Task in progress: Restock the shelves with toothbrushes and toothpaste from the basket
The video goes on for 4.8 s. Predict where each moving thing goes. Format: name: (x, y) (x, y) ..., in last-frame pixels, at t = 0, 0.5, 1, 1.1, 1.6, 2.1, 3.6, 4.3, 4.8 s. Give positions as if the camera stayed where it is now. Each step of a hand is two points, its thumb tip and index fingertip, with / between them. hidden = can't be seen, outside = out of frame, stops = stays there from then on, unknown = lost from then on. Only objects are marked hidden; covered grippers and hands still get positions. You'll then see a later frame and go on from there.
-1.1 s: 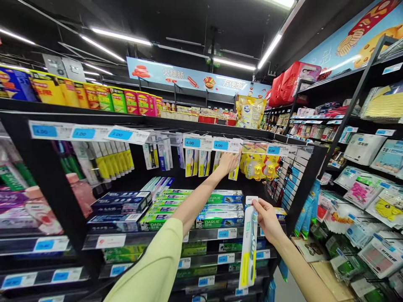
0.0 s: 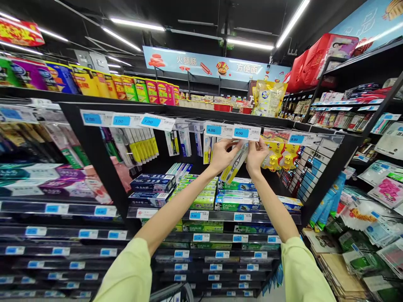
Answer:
yellow and white toothbrush pack: (237, 164) (238, 169) (238, 169) (238, 168) (238, 167) (239, 165) (250, 148) (250, 148) hidden
left hand: (243, 143)/(243, 138) (242, 145)/(243, 138) (242, 144)/(245, 138) (241, 143)/(244, 138) (242, 143)/(241, 135) (242, 145)/(242, 138) (244, 156)/(238, 140) (230, 260)/(236, 250) outside/(164, 301)
right hand: (252, 135)/(250, 131) (254, 134)/(251, 131) (247, 135)/(246, 133) (244, 134)/(246, 130) (244, 132)/(244, 130) (247, 135)/(245, 132) (221, 266)/(216, 265) unknown

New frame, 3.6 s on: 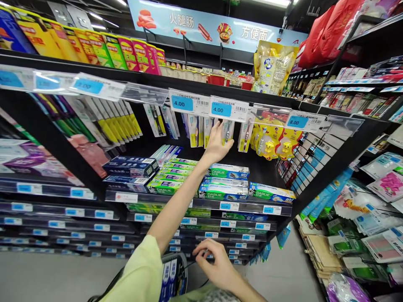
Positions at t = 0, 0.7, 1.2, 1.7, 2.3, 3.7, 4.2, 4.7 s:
white toothbrush pack with yellow stripe: hidden hidden hidden hidden hidden (127, 291) (137, 293) (133, 292)
left hand: (233, 141)/(227, 122) (203, 256)/(212, 246) outside/(140, 284) outside outside outside outside outside/(147, 301)

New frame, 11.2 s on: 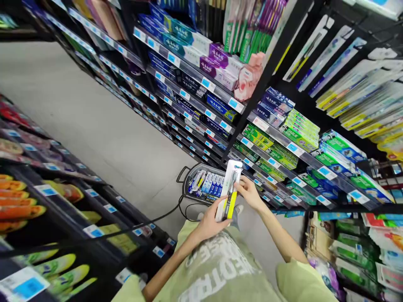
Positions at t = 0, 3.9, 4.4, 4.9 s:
white toothbrush pack with yellow stripe: (229, 191) hidden hidden (303, 58)

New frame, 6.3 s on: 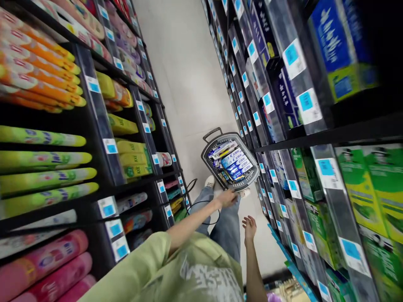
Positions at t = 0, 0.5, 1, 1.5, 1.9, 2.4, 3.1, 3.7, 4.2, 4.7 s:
green and blue Darlie toothpaste box: hidden (225, 175) (226, 177) (226, 176) (221, 188) (210, 235) (220, 300) outside outside outside
left hand: (234, 200)/(237, 197) (223, 179)/(223, 174) (223, 176)/(225, 172) (223, 179)/(223, 173) (216, 194)/(219, 188) (185, 239)/(197, 214) (184, 278)/(204, 233) outside/(237, 276) outside/(240, 273) outside/(228, 249)
right hand: (247, 217)/(248, 217) (240, 221)/(240, 222) (240, 220)/(239, 221) (239, 220)/(239, 222) (236, 219)/(236, 222) unknown

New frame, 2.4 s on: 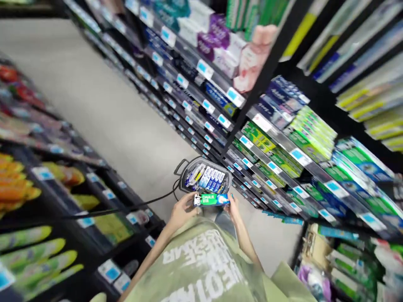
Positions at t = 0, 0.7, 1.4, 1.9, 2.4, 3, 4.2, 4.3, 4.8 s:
green and blue Darlie toothpaste box: (212, 200) (229, 211) (246, 212) (246, 214) (240, 211) (243, 217) (236, 223) (236, 222) (232, 222)
left hand: (199, 207)/(199, 194) (208, 211)/(208, 194) (230, 215)/(227, 188) (228, 210)/(228, 188) (223, 207)/(220, 186) (226, 212)/(224, 188) (225, 221)/(231, 211) (225, 221)/(231, 211) (222, 220)/(227, 211)

